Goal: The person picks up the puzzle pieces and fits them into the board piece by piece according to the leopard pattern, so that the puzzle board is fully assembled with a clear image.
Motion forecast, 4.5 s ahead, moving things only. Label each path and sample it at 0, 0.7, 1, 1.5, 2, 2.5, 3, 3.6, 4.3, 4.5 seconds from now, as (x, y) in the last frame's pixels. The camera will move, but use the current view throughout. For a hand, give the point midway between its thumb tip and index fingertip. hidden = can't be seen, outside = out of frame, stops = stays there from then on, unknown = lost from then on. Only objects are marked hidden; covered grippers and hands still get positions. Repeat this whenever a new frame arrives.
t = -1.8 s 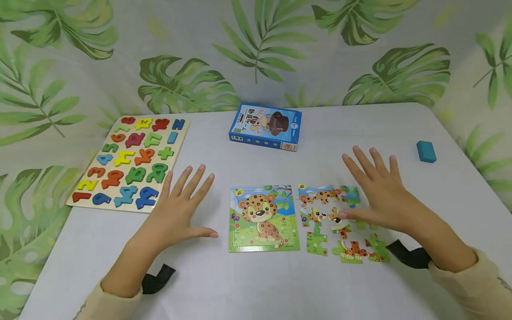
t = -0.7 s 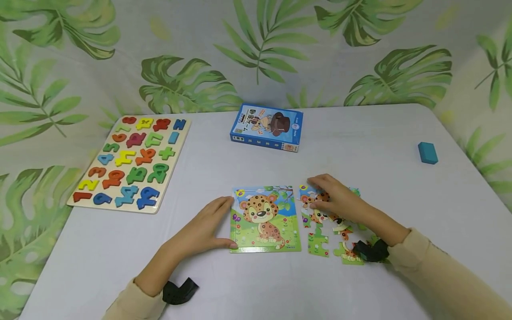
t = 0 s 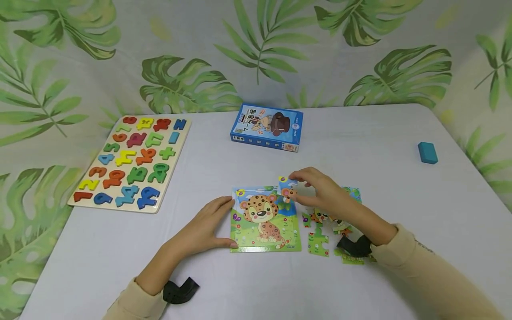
puzzle piece with yellow logo: (287, 187) (249, 200) (247, 199) stops
puzzle piece with leopard forehead: (328, 195) (328, 195) (328, 195) (328, 195) (328, 195) (328, 195) (328, 195) (324, 187) (262, 196) (261, 196)
right hand: (292, 188) (253, 203) (253, 201) (252, 198) (270, 190) (328, 182) (334, 191) (331, 189) (271, 194) (269, 196)

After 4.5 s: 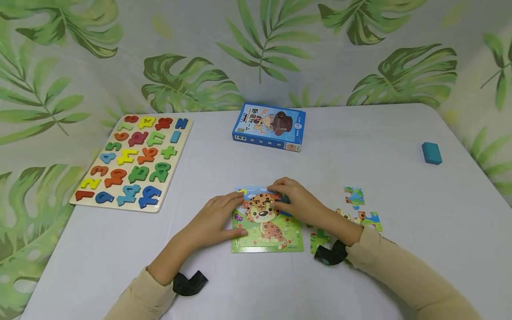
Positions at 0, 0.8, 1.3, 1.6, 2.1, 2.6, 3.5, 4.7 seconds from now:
puzzle piece with sky and leaves: (354, 196) (354, 196) (354, 196) (354, 196) (354, 196) (354, 195) (300, 187) (283, 196)
right hand: (271, 196) (267, 200) (286, 191) (323, 183) (357, 192) (355, 198) (303, 191) (283, 202)

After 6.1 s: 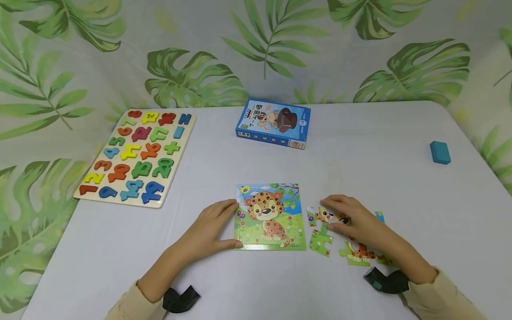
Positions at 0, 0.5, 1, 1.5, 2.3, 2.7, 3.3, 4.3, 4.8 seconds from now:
puzzle piece with eye and purple flowers: (319, 215) (319, 212) (284, 208) (251, 213) stops
puzzle piece with leopard nose: (347, 220) (347, 220) (347, 220) (347, 220) (347, 220) (347, 220) (347, 220) (342, 217) (290, 213)
right hand: (326, 214) (325, 214) (293, 211) (260, 213) (261, 216) (303, 203) (352, 212) (347, 216) (297, 213)

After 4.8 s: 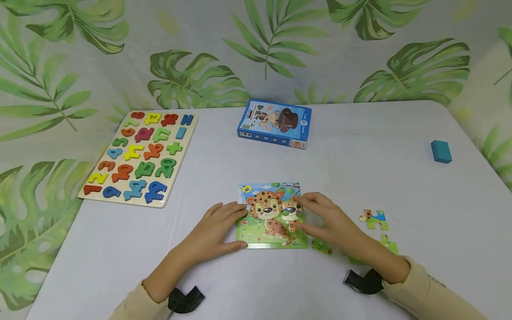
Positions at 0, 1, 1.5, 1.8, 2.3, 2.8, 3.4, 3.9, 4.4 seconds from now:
puzzle piece with leopard nose: (291, 212) (270, 212) stops
blue and green edge puzzle piece: (375, 219) (375, 219) (375, 219) (375, 219) (375, 219) (374, 218) (375, 218) (341, 214) (293, 215)
left hand: (251, 225) (266, 233) unknown
right hand: (298, 211) (273, 213) (288, 210) (332, 201) (374, 206) (372, 215) (370, 219) (337, 214) (287, 217)

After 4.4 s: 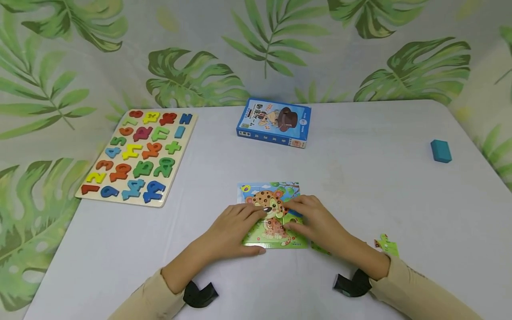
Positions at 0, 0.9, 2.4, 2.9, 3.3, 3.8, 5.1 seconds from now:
green grass corner puzzle piece: hidden hidden (321, 237) (322, 238) (298, 230) (255, 231) (251, 232)
left hand: (270, 230) (276, 230) (243, 227) (243, 227) (244, 228) (244, 230) (248, 241)
right hand: (287, 217) (283, 214) (324, 235) (327, 236) (304, 227) (260, 228) (289, 227)

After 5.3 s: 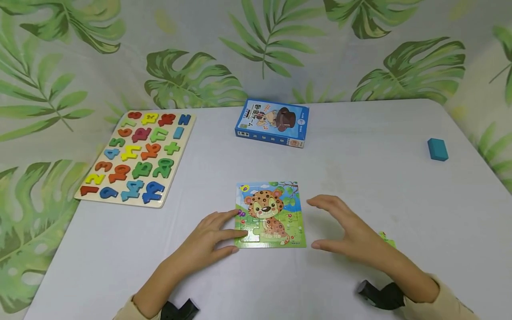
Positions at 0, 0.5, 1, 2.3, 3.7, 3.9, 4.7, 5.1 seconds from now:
puzzle piece with leopard paws: (358, 248) (358, 248) (357, 248) (274, 230) (271, 233) stops
right hand: (311, 222) (356, 236) (356, 243) (277, 230) (308, 225) (339, 223) (389, 243) (386, 245)

